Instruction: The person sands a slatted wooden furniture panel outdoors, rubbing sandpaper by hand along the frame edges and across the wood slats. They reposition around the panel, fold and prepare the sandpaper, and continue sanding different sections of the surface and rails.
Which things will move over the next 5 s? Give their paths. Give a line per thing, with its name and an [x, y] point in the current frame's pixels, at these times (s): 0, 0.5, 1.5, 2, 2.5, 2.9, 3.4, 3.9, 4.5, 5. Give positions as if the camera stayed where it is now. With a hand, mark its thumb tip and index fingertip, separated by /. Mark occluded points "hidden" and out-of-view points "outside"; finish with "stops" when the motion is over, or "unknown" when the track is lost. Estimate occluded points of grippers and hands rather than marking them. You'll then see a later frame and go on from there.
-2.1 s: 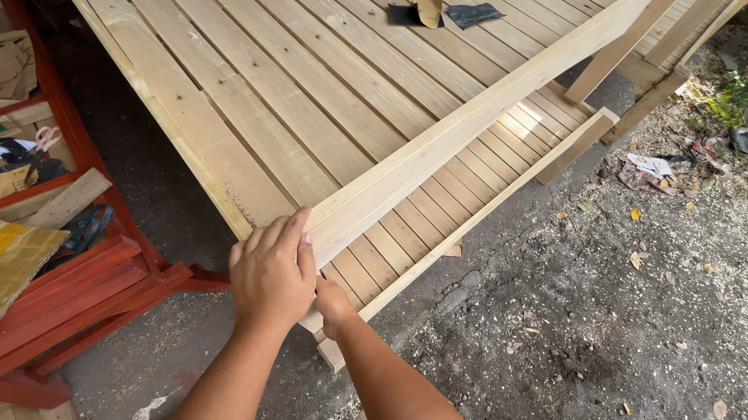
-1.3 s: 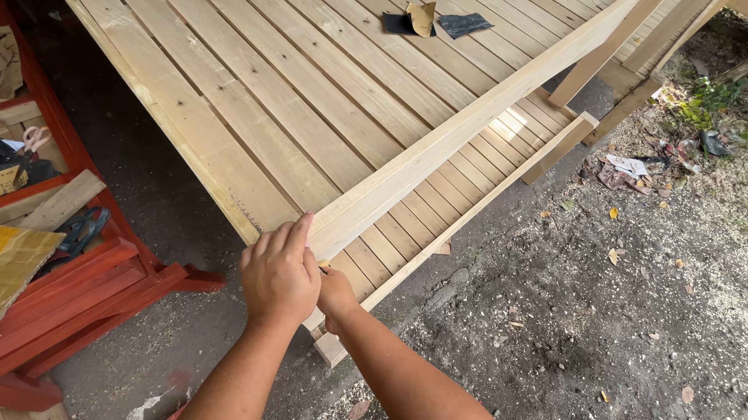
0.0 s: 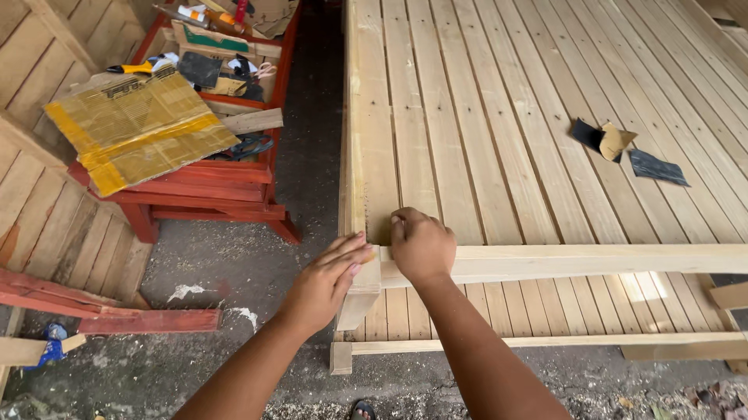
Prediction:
tan-backed black 3M sandpaper piece: [346, 253] [348, 294] [330, 201] [321, 153] [375, 129] [370, 137] [434, 278] [565, 291] [408, 294] [430, 269]
left hand: [355, 260]/[365, 246] [337, 292]/[348, 277] [341, 204]/[332, 187] [319, 134]/[308, 133] [374, 124]/[372, 93] [378, 159]/[374, 116] [431, 279]/[447, 262] [554, 296]/[575, 290] [404, 280]/[390, 294] [413, 262]/[439, 274]
right hand: [393, 221]/[393, 222] [367, 240]/[376, 249] [374, 226]/[377, 221] [375, 199]/[377, 189] [396, 184]/[418, 175] [420, 224]/[447, 210] [497, 285]/[523, 295] [485, 319]/[492, 308] [488, 310]/[494, 311] [477, 307]/[489, 315]

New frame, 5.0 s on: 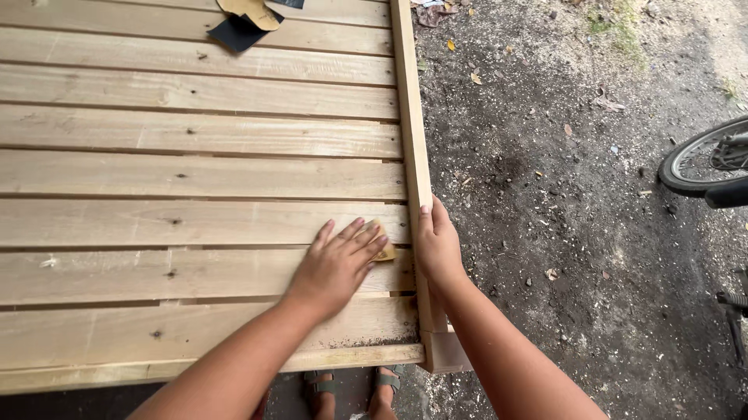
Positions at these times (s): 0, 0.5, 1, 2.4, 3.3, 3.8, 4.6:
tan-backed black 3M sandpaper piece: [379, 245] [322, 217] [348, 233] [329, 235] [288, 301] [255, 310] [266, 224]
left hand: [372, 263]/[384, 236] [333, 225]/[339, 210] [392, 245]/[405, 224] [360, 251]/[372, 235] [316, 337]/[337, 325] [270, 346]/[299, 336] [244, 352]/[273, 348]
right hand: [425, 207]/[423, 194] [426, 207]/[427, 199] [425, 204]/[425, 200] [421, 203]/[424, 211] stops

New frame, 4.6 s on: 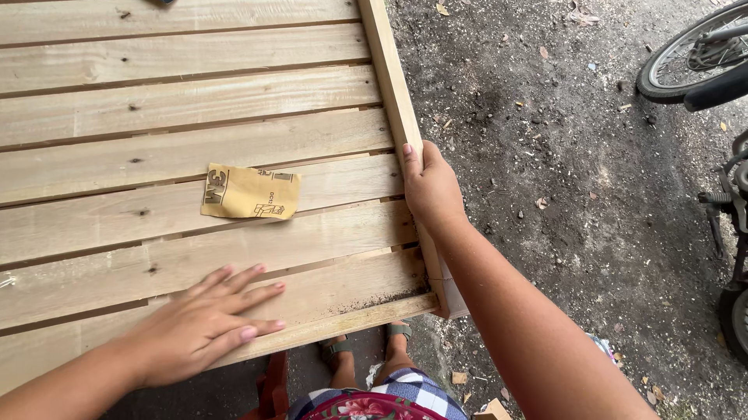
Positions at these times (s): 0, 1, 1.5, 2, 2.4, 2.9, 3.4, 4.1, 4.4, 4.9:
left hand: [258, 327]/[286, 318] [416, 297]/[412, 278] [416, 296]/[413, 274] [393, 308]/[399, 303] [399, 293]/[412, 288] [400, 284]/[398, 284] [398, 275]/[396, 275] [395, 301]/[410, 294] [394, 280]/[400, 270] [399, 283]/[400, 278]

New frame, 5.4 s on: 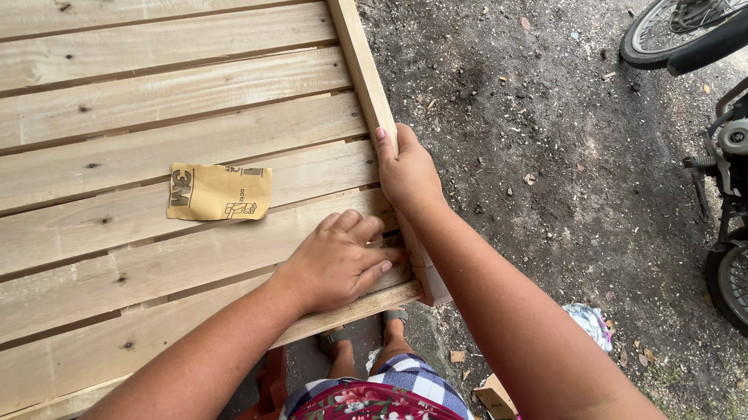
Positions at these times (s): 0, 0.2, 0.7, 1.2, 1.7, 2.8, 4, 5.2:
tan-backed black 3M sandpaper piece: [220, 192] [220, 192] [220, 192] [220, 192] [220, 192] [320, 308] [317, 284] [346, 278]
left hand: [387, 266]/[389, 258] [379, 258]/[374, 249] [380, 243]/[370, 204] [368, 302]/[389, 280] [344, 319]/[369, 283] [309, 326]/[330, 297] [345, 290]/[349, 264] [395, 283]/[397, 252]
right hand: [382, 129]/[388, 134] [382, 130]/[389, 134] [383, 129]/[387, 132] [383, 130]/[387, 131] [383, 128]/[387, 128] [400, 182]/[411, 160] [380, 182]/[399, 134] [405, 210]/[410, 183]

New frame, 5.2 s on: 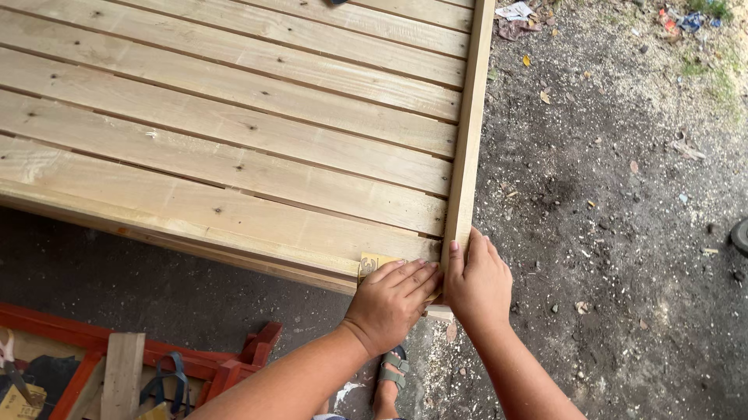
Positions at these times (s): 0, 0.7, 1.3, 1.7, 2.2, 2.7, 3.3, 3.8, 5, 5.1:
tan-backed black 3M sandpaper piece: [381, 268] [378, 269] [344, 265] [384, 270] [381, 268] [384, 272] [339, 250] [416, 260] [196, 213] [270, 227]
left hand: [417, 300]/[430, 276] [391, 306]/[420, 290] [351, 297]/[383, 283] [397, 303]/[426, 288] [398, 298]/[422, 284] [410, 296]/[430, 278] [365, 263]/[364, 240] [436, 277]/[436, 258] [223, 223]/[221, 213] [294, 246]/[299, 224]
right hand: [455, 241]/[469, 225] [466, 239]/[480, 230] [471, 243]/[476, 233] [475, 244]/[476, 234] [480, 245]/[479, 234] [483, 242]/[484, 235] [493, 241]/[494, 229] [469, 240]/[463, 239] [466, 235]/[463, 227] [464, 240]/[465, 221]

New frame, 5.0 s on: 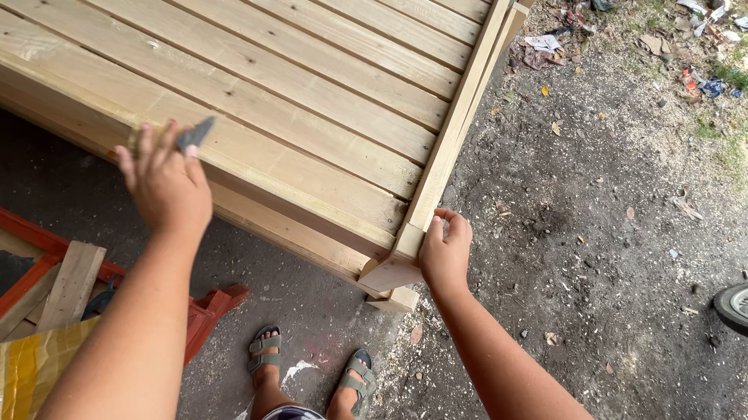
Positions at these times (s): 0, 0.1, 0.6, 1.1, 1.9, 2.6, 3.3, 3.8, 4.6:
tan-backed black 3M sandpaper piece: [181, 136] [249, 166] [208, 149] [146, 137] [226, 178] [355, 246] [295, 226] [220, 190] [294, 229]
left hand: [205, 150]/[205, 142] [268, 189]/[277, 168] [222, 158]/[225, 140] [160, 139]/[150, 121] [233, 163]/[195, 143] [358, 231]/[338, 204] [291, 215]/[274, 213] [218, 188]/[237, 176] [301, 231]/[321, 218]
right hand: [439, 218]/[439, 212] [436, 221]/[441, 204] [398, 215]/[413, 186] [403, 214]/[415, 182] [313, 174]/[306, 141] [322, 190]/[294, 182] [274, 182]/[249, 150] stops

